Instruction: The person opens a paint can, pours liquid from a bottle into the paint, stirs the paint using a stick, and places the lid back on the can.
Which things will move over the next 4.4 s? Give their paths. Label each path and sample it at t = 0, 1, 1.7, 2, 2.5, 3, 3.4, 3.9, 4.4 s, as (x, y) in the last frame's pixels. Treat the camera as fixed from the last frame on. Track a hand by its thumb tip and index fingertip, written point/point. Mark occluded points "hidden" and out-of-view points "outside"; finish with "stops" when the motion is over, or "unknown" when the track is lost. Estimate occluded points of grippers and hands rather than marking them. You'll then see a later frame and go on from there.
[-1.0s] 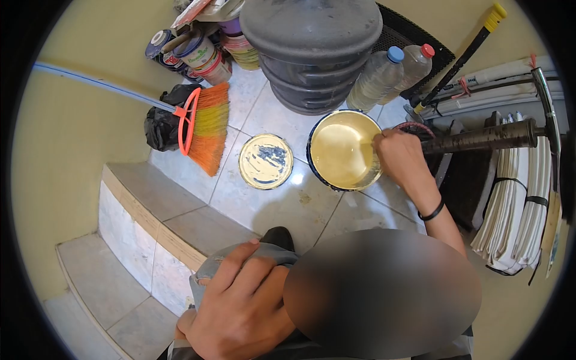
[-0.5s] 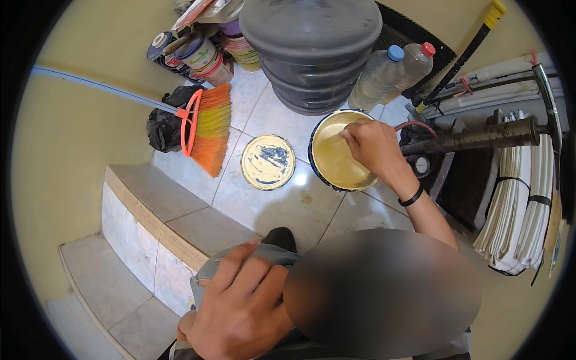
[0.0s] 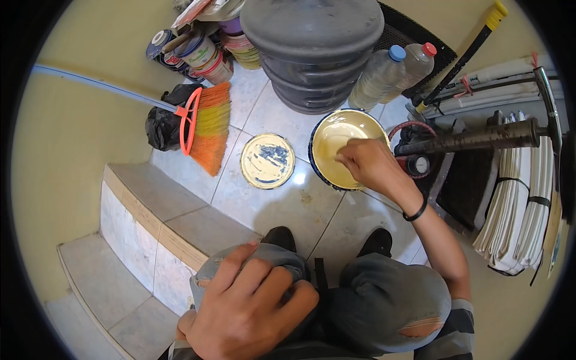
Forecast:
round blue paint can lid: (267, 161) (268, 161) (273, 163) (282, 165) (281, 162) (274, 158) (263, 138) (287, 132) (286, 134)
paint-coated stirring stick: (340, 158) (344, 161) (351, 163) (360, 144) (366, 147) (361, 157) (368, 144) (355, 144) (349, 158)
left hand: (288, 298)/(297, 294) (240, 156)/(232, 156) (249, 147)/(244, 153) (256, 149)/(255, 154) (257, 152)/(258, 153) (252, 151)/(252, 150) (232, 141)/(231, 135) (240, 143)/(239, 129) (239, 150)/(238, 134)
right hand: (344, 156)/(348, 156) (346, 159)/(353, 160) (352, 164)/(356, 166) (380, 144)/(383, 145) (388, 145)/(391, 146) (358, 153)/(367, 156) (368, 143)/(375, 138) (367, 140)/(370, 139) (365, 167)/(362, 159)

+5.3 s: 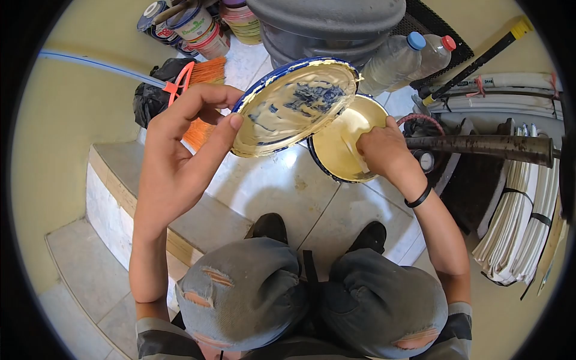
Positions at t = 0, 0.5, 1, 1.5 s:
round blue paint can lid: (295, 107) (328, 111) (359, 141) (358, 136)
left hand: (238, 120)/(236, 103) (267, 135)/(271, 110) (313, 181)/(326, 175) (313, 170)/(326, 162)
right hand: (372, 157)/(366, 155) (400, 135)/(397, 131) (396, 157)/(407, 144) (394, 151)/(402, 135)

